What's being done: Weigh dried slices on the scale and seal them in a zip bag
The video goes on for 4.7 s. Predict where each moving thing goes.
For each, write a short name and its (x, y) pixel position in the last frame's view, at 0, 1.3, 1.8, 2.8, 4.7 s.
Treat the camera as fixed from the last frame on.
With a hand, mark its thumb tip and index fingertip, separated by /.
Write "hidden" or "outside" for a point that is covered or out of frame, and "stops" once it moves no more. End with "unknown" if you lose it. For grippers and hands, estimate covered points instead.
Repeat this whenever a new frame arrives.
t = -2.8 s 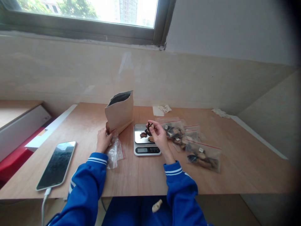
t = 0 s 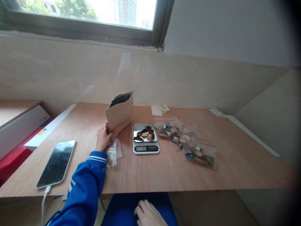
brown kraft paper pouch: (120, 114) (120, 114) (119, 113) (119, 113) (122, 127)
right hand: (141, 218)/(135, 209) (144, 129)/(143, 130) (149, 125)/(146, 125) (153, 126)/(153, 126) (115, 132)/(111, 127)

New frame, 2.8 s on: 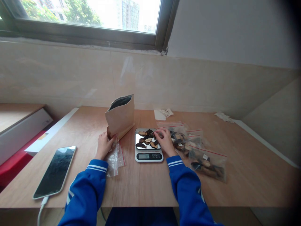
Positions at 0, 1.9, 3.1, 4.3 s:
brown kraft paper pouch: (121, 117) (123, 132) (126, 122) (126, 122)
right hand: (156, 132)/(156, 132) (116, 139)/(112, 133) (156, 135)/(155, 132) (160, 137)/(160, 137)

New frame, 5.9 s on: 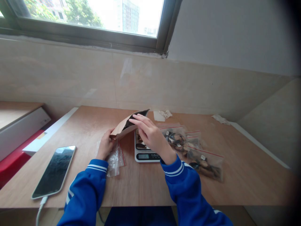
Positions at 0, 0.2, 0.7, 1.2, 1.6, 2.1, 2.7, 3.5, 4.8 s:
brown kraft paper pouch: (127, 125) (126, 126) (126, 122) (120, 115) stops
clear zip bag with red seal: (116, 161) (116, 161) (116, 161) (116, 161) (112, 157) (137, 151) (132, 142) (130, 143) (126, 144)
handful of dried brown slices: (141, 142) (141, 142) (141, 142) (141, 142) (141, 142) (141, 142) (141, 142) (148, 141) (144, 142)
left hand: (115, 138)/(116, 130) (115, 138)/(116, 130) (115, 137)/(112, 128) (100, 143)/(104, 143) (120, 157)/(120, 149) (130, 160)/(134, 152) (119, 138)/(119, 140) (117, 141)/(117, 140) (114, 141)/(116, 141)
right hand: (142, 128)/(130, 121) (136, 127)/(127, 124) (146, 127)/(135, 124) (166, 161)/(159, 159) (178, 162)/(172, 159) (141, 153)/(141, 149) (156, 147)/(153, 139) (154, 141)/(153, 140) (140, 145)/(140, 139)

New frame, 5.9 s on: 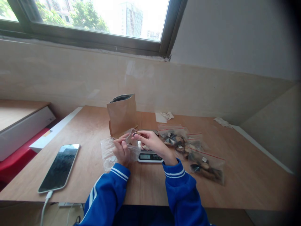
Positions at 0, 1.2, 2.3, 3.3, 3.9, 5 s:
clear zip bag with red seal: (129, 146) (130, 144) (131, 145) (129, 146) (127, 138) (146, 153)
handful of dried brown slices: (134, 138) (134, 147) (132, 151) (130, 151) (128, 137) (147, 157)
left hand: (123, 141)/(124, 141) (119, 140)/(121, 139) (120, 139)/(122, 138) (118, 139)/(120, 139) (114, 141)/(116, 140) (130, 140)/(134, 145)
right hand: (134, 136)/(131, 137) (139, 135)/(137, 131) (152, 140)/(150, 137) (130, 139)/(128, 127) (129, 146)/(135, 135) (161, 145)/(156, 144)

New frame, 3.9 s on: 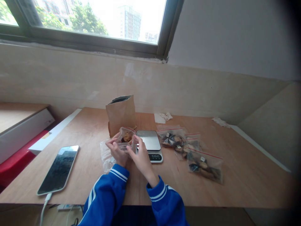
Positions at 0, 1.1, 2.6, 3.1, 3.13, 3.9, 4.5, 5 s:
clear zip bag with red seal: (126, 139) (145, 154) (149, 160) stops
handful of dried brown slices: (127, 138) (144, 157) (149, 164) stops
left hand: (113, 142)/(116, 141) (129, 140)/(133, 146) (135, 152)/(135, 156) (133, 150)/(136, 149) (133, 151)/(136, 150) (136, 151)/(136, 150) (137, 152)/(136, 155) (138, 153)/(139, 152)
right hand: (128, 147)/(134, 136) (160, 145)/(155, 145) (168, 152)/(164, 151) (167, 152)/(161, 152) (166, 152)/(161, 152) (162, 152)/(158, 152) stops

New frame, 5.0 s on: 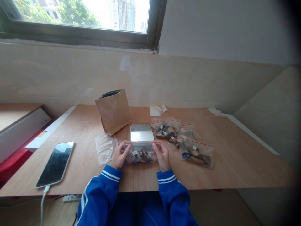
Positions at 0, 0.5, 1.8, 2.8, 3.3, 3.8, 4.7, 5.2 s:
left hand: (130, 145)/(133, 145) (133, 147)/(133, 148) (137, 149)/(137, 150) (138, 151)/(138, 151) (138, 151)/(137, 154) (139, 151)/(139, 150) (136, 150)/(137, 152) (125, 141)/(137, 146)
right hand: (153, 144)/(152, 144) (150, 145)/(149, 145) (146, 149)/(145, 150) (143, 152)/(140, 150) (143, 151)/(143, 153) (141, 151)/(140, 149) (143, 150)/(141, 151) (150, 145)/(145, 147)

